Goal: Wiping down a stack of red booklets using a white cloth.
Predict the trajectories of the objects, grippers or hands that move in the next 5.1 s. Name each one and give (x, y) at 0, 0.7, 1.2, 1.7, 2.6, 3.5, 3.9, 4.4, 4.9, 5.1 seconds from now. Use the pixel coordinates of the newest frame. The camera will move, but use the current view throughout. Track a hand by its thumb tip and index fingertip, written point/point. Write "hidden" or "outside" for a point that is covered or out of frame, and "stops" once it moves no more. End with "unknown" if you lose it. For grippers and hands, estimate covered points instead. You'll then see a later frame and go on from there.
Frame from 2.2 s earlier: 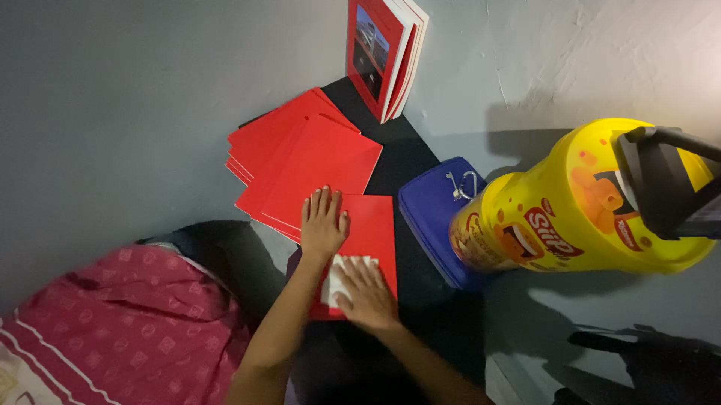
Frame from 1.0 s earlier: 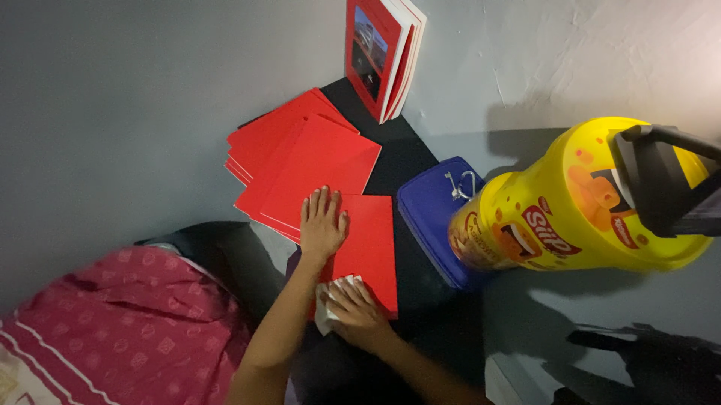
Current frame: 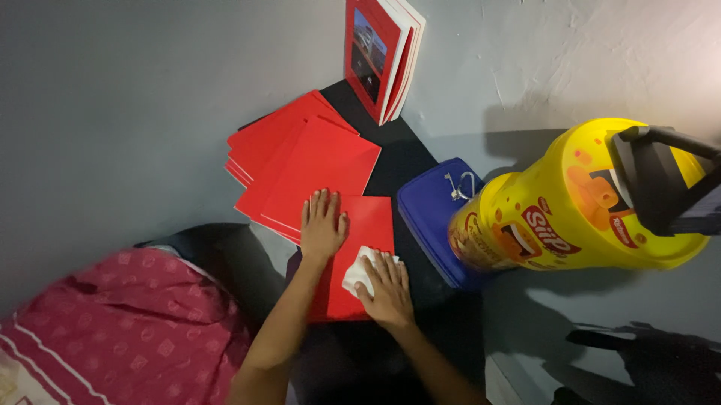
red booklet: (351, 259) (352, 257) (355, 249) (357, 249) (385, 257) (377, 264) (370, 243) (404, 261) (390, 229) (388, 220)
white cloth: (366, 272) (370, 270) (388, 254) (408, 252) (392, 255) (434, 239) (412, 250) (362, 238) (325, 239) (327, 231)
left hand: (344, 214)/(334, 191) (324, 244)/(306, 232) (316, 247)/(320, 245) (313, 250)/(313, 240) (346, 271)/(347, 263) (337, 271)/(339, 262) (331, 253)/(324, 228) (383, 324)/(396, 274) (372, 308)/(373, 291) (369, 308)/(363, 286)
right hand: (358, 285)/(366, 256) (364, 281)/(376, 253) (384, 264)/(397, 239) (409, 250)/(414, 235) (366, 271)/(367, 250) (445, 241)/(436, 224) (419, 240)/(421, 228) (391, 239)/(391, 222) (361, 222)/(323, 233) (364, 213)/(319, 220)

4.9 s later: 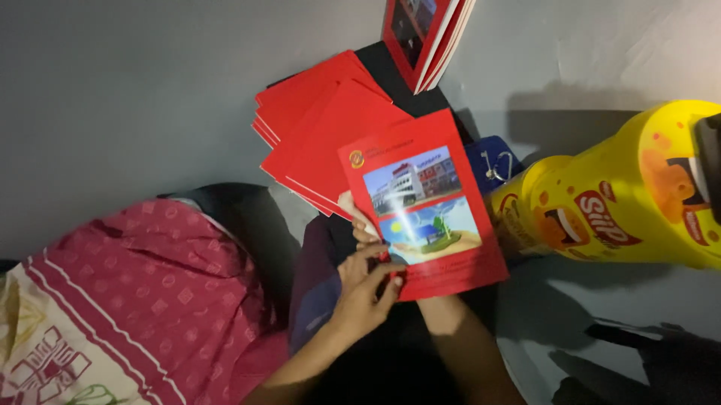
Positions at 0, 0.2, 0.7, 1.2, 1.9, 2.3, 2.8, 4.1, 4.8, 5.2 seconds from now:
red booklet: (422, 206) (422, 196) (423, 188) (416, 193) (379, 183) (389, 191) (394, 211) (431, 220) (420, 228) (422, 221)
white cloth: (355, 210) (357, 203) (351, 191) (350, 180) (447, 205) (437, 212) (442, 222) (405, 224) (445, 212) (392, 226)
left hand: (398, 284)/(401, 267) (395, 284)/(390, 261) (390, 268)/(370, 246) (373, 257)/(367, 243) (324, 249)/(317, 231) (331, 253)/(322, 233) (348, 220)/(352, 213) (377, 240)/(386, 214) (373, 235)/(378, 209) (358, 235)/(365, 224)
right hand: (393, 195)/(353, 205) (397, 187)/(349, 191) (397, 184)/(359, 197) (411, 178)/(379, 179) (454, 195)/(429, 179) (435, 209)/(427, 191) (440, 218)/(435, 206) (396, 249)/(393, 222) (432, 228)/(433, 201) (385, 238)/(381, 219)

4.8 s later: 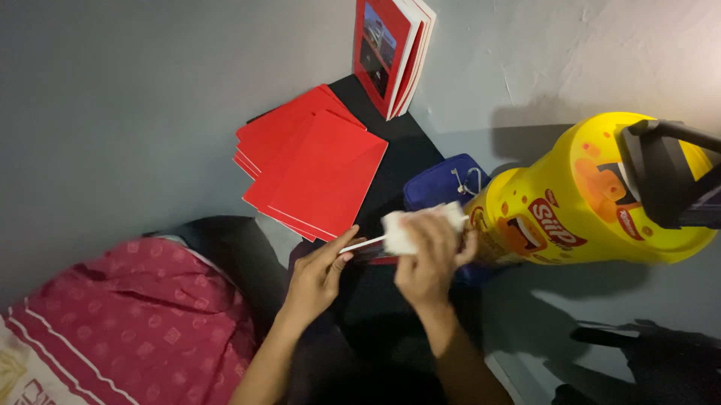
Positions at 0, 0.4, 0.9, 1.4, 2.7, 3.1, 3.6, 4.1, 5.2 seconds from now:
red booklet: (397, 244) (400, 238) (391, 240) (378, 240) (367, 220) (338, 205) (326, 188) (330, 196) (334, 210)
white cloth: (419, 227) (370, 243) (444, 224) (428, 239) (420, 226) (402, 246) (395, 252) (390, 260) (434, 238)
left hand: (352, 253)/(356, 227) (340, 254)/(347, 243) (341, 247)/(349, 236) (348, 254)/(347, 245) (347, 260)/(355, 254) (333, 252)/(336, 249) (346, 248)/(348, 236) (346, 255)/(349, 242) (325, 258)/(332, 259)
right hand: (409, 243)/(407, 217) (364, 255)/(359, 237) (447, 229)/(458, 203) (425, 241)/(428, 225) (416, 232)/(421, 213) (400, 249)/(401, 233) (384, 259)/(379, 245) (375, 269)/(377, 251) (424, 244)/(423, 231)

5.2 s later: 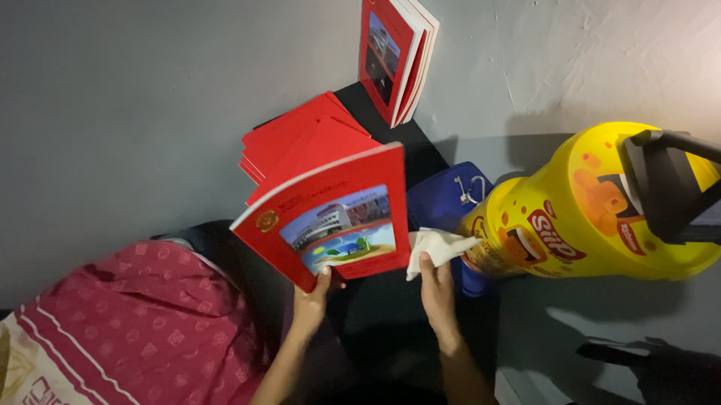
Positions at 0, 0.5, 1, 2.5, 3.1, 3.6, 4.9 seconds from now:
red booklet: (336, 219) (384, 243) (373, 245) (377, 249) (376, 245) (374, 242) (359, 228)
white cloth: (437, 249) (429, 262) (440, 261) (414, 266) (416, 267) (415, 278) (406, 259)
left hand: (327, 268)/(333, 269) (339, 276)/(344, 280) (336, 279)/(343, 284) (336, 283)/(340, 286) (338, 279)/(345, 288) (347, 284)/(356, 289) (353, 271)/(359, 266)
right hand: (426, 255)/(426, 242) (421, 263)/(421, 247) (445, 265)/(426, 255) (410, 268)/(419, 250) (412, 266)/(411, 260) (425, 258)/(419, 249) (406, 265)/(404, 256)

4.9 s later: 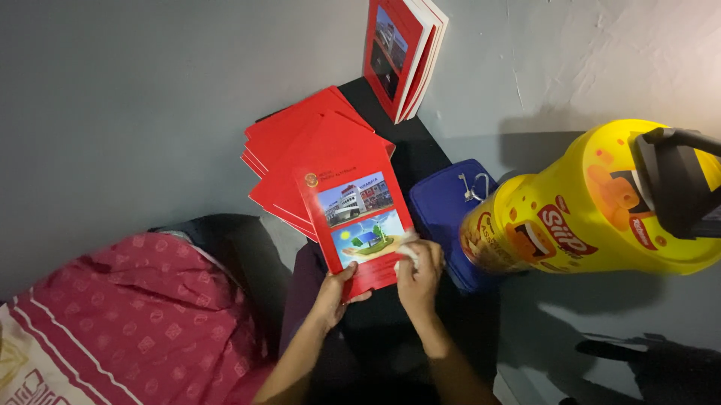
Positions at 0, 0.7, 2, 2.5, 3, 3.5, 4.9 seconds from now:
white cloth: (407, 251) (365, 247) (360, 235) (346, 233) (351, 194) (369, 229) (343, 232)
left hand: (353, 263)/(359, 258) (336, 255)/(332, 249) (384, 240)/(374, 211) (365, 242)/(361, 219) (368, 201)/(362, 175) (384, 243)/(385, 216) (360, 242)/(352, 214)
right hand: (407, 257)/(405, 248) (360, 278)/(361, 252) (387, 266)/(388, 244) stops

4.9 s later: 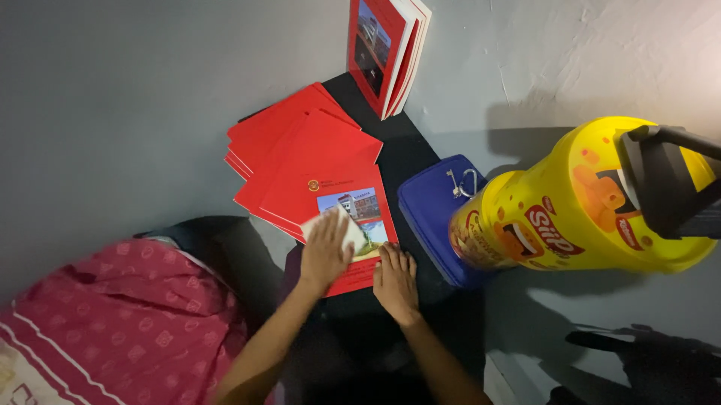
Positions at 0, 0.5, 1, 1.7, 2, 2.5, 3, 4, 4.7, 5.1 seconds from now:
white cloth: (333, 232) (342, 209) (354, 217) (354, 220) (355, 221) (356, 253) (314, 201) (369, 234) (376, 258) (377, 257)
left hand: (351, 242)/(342, 214) (361, 218)/(352, 192) (373, 227)/(366, 202) (371, 232)/(364, 207) (373, 230)/(366, 205) (369, 267)/(365, 238) (333, 209)/(321, 182) (383, 248)/(382, 222) (377, 258)/(368, 233) (372, 259)/(368, 233)
right hand: (379, 265)/(383, 247) (378, 266)/(383, 249) (490, 344)/(489, 318) (513, 273)/(517, 260) (383, 263)/(384, 245) (386, 268)/(384, 246) (384, 268)/(384, 245) (386, 267)/(386, 248) (390, 265)/(391, 251) (394, 265)/(393, 257)

